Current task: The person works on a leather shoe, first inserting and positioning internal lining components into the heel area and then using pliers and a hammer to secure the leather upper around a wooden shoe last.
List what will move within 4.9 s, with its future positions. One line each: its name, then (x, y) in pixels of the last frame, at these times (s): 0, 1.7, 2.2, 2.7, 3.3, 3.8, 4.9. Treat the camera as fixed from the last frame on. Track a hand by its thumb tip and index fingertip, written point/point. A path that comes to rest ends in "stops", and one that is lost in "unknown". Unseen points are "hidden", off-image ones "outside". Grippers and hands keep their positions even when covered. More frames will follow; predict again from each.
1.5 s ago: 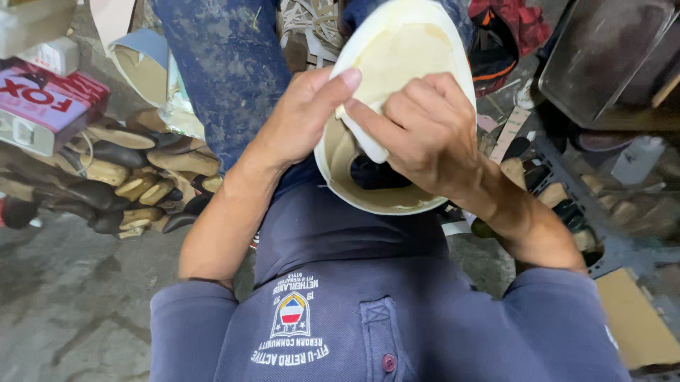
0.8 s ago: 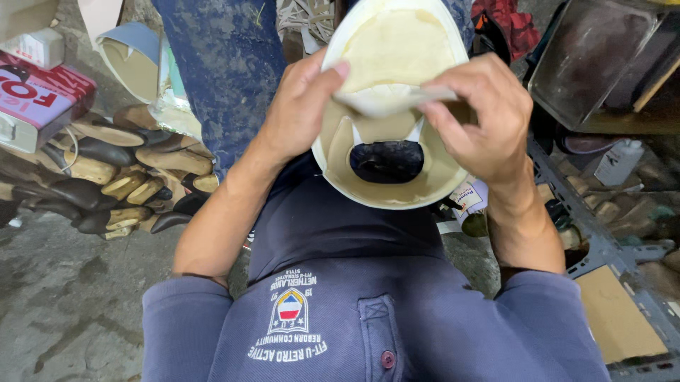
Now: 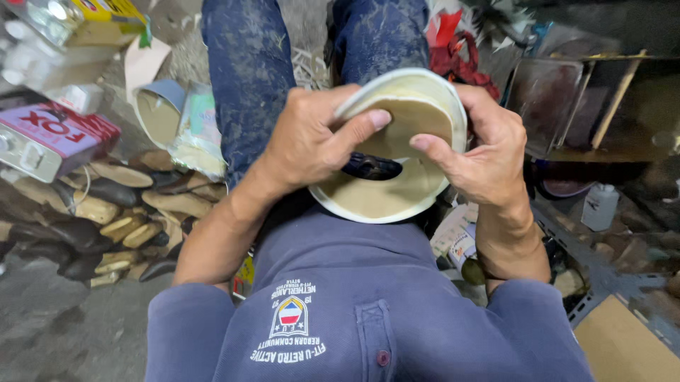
light blue leather shoe upper: (391, 143) (247, 64) (239, 61) (16, 69) (360, 31) (300, 62) (302, 54)
wooden shoe last: hidden hidden outside (309, 54) (326, 57) (341, 60) (353, 56)
left hand: (385, 119)/(381, 120) (228, 106)/(230, 123) (219, 111)/(225, 107) (96, 179)/(36, 137) (267, 79)/(272, 29) (213, 69)/(219, 52) (211, 62)/(215, 75)

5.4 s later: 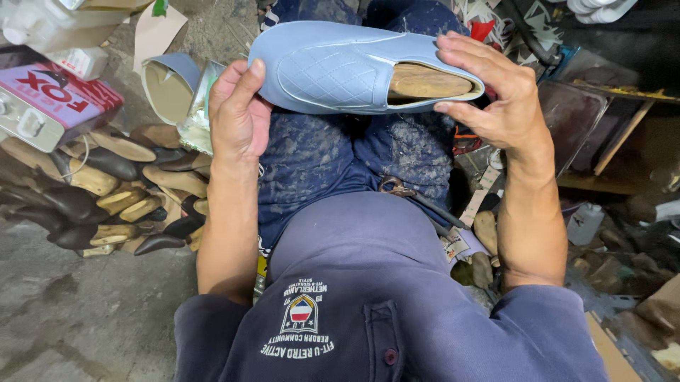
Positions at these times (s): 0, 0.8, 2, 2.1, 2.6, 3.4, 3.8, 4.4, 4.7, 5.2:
light blue leather shoe upper: (359, 69) (362, 72) (349, 72) (345, 74) (386, 41) (435, 116) (430, 137) (323, 90) (306, 114) (281, 107)
wooden shoe last: (409, 82) (407, 83) (409, 83) (407, 86) (430, 30) (427, 137) (423, 153) (329, 129) (296, 158) (278, 146)
left hand: (258, 64)/(256, 71) (255, 66)/(254, 72) (258, 64)/(255, 82) (258, 66)/(255, 83) (284, 61)/(285, 78) (424, 144)/(449, 83) (412, 155)/(438, 107) (270, 126)/(279, 97) (217, 173)/(137, 61) (212, 164)/(134, 73)
right hand: (434, 107)/(443, 53) (434, 110)/(445, 55) (476, 76)/(460, 49) (475, 94)/(463, 47) (300, 55)/(290, 40) (417, 125)/(415, 78) (410, 145)/(405, 103) (445, 190)/(451, 72) (397, 171)/(399, 85) (373, 158)/(393, 86)

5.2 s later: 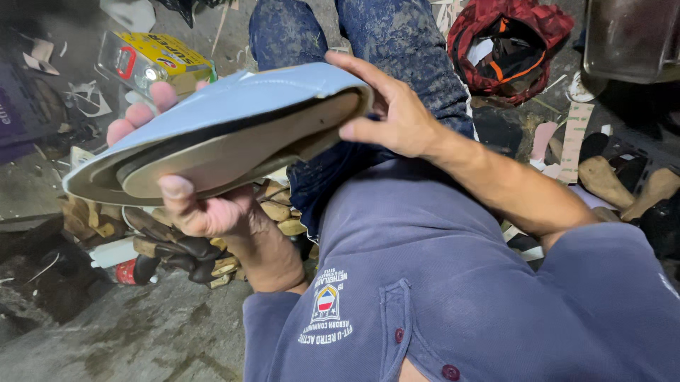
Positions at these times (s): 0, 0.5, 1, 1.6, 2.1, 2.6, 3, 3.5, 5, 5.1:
light blue leather shoe upper: (228, 115) (216, 91) (271, 132) (301, 139) (269, 126) (256, 110) (216, 101) (247, 139) (230, 105) (241, 120)
wooden shoe last: (239, 149) (227, 100) (285, 175) (282, 137) (275, 169) (249, 153) (228, 140) hidden hidden hidden
metal lasting pliers: hidden (479, 136) (430, 146) (452, 162) (400, 134) (388, 128) (339, 102) (405, 139) (357, 106) (384, 111)
left hand: (166, 176)/(117, 128) (228, 85)/(191, 56) (293, 158)/(285, 98) (311, 198)/(342, 107) (273, 151)/(272, 88) (267, 157)/(254, 74) (236, 136)/(203, 61) (246, 195)/(253, 103) (247, 121)/(225, 76) (258, 136)/(232, 91)
right hand: (350, 133)/(342, 56) (489, 133)/(460, 124) (406, 202)/(396, 189) (434, 213)/(424, 202) (384, 185)/(368, 167) (382, 179)/(360, 159) (330, 143)/(323, 117) (372, 153)/(379, 153) (336, 131)/(329, 120) (380, 140)/(370, 129)

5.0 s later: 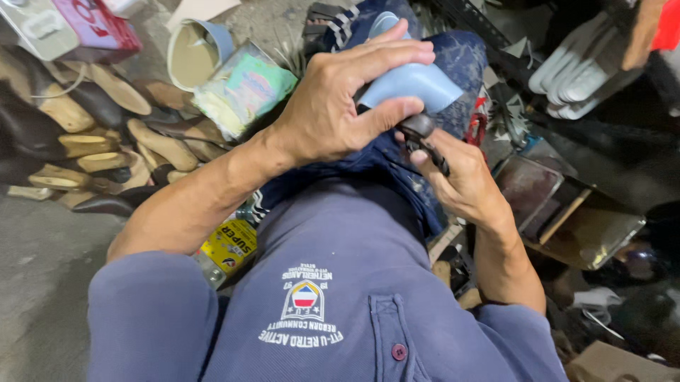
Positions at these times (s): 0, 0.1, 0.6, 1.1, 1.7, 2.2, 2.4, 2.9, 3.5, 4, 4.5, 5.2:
light blue leather shoe upper: (409, 81) (406, 99) (391, 146) (447, 102) (423, 131) (425, 118) (407, 123) (403, 124) (411, 120) (422, 117) (417, 110) (415, 114)
wooden shoe last: hidden hidden (384, 97) (435, 135) (418, 139) (421, 124) (405, 129) (400, 129) (410, 124) stops
metal lasting pliers: (423, 143) (420, 157) (428, 187) (435, 212) stops
wooden-handled hammer: (642, 32) (642, 32) hidden hidden (517, 144) (522, 115) (474, 121) (442, 184) stops
left hand: (417, 105)/(427, 57) (417, 124)/(419, 72) (396, 223)/(401, 220) (461, 114)/(442, 68) (441, 81)/(447, 62) (438, 67)/(454, 49) (413, 29)/(439, 36) (429, 73)/(428, 35) (435, 70)/(437, 35) (431, 99)/(456, 33) (433, 95)/(460, 22) (430, 95)/(460, 30)
right hand: (416, 154)/(403, 138) (421, 179)/(413, 164) unknown

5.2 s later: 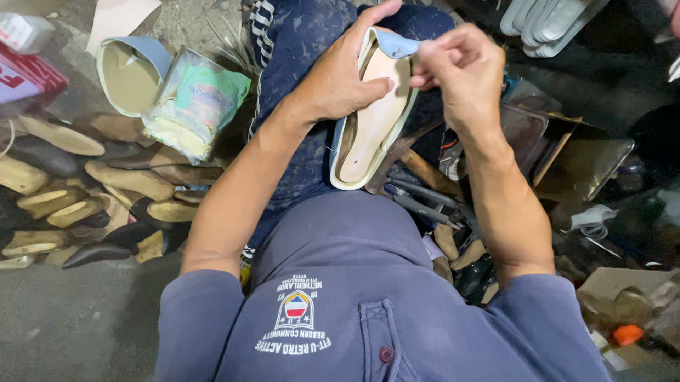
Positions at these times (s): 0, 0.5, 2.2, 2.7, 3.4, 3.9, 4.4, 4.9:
light blue leather shoe upper: (372, 106) (380, 112) (378, 64) (393, 77) (395, 126) (385, 93) (396, 55) (399, 50)
wooden shoe last: (373, 115) (379, 120) (380, 81) (393, 99) hidden hidden (406, 75) (410, 70)
metal lasting pliers: (420, 202) (420, 202) (420, 202) (416, 194) (396, 178) (391, 138) (389, 112) (387, 114)
wooden-handled hammer: (420, 168) (460, 147) hidden hidden hidden hidden hidden hidden
left hand: (383, 82)/(398, 4) (389, 89)/(402, 39) (313, 112)/(290, 74) (342, 116)/(332, 77) (357, 164)/(351, 129) (351, 115)/(342, 83) (348, 79)/(342, 44) (350, 77)/(341, 40)
right hand: (425, 45)/(438, 54) (453, 171)/(462, 167) (530, 69)/(530, 71) (431, 214)/(403, 198) (397, 207)/(391, 187) (395, 172)/(396, 147) (394, 126)/(394, 111) (393, 131)/(388, 116)

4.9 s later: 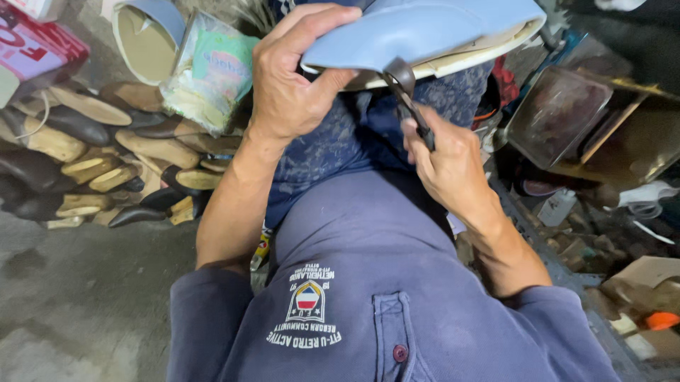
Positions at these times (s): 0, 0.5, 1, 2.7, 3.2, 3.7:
light blue leather shoe upper: (423, 34) (422, 43) (411, 41) (412, 72) hidden hidden
wooden shoe last: (436, 58) (454, 64) (433, 53) (317, 54) hidden hidden
metal lasting pliers: (408, 102) (402, 117) (411, 79) (458, 134) (462, 108) (458, 136)
left hand: (364, 66)/(353, 23) (383, 73)/(365, 10) (372, 51)/(351, 41) (415, 93)/(442, 36) unknown
right hand: (414, 121)/(410, 105) (407, 132)/(403, 121) (420, 115)/(435, 84) (452, 155)/(459, 117) (460, 136)/(461, 118) (457, 157)/(446, 128)

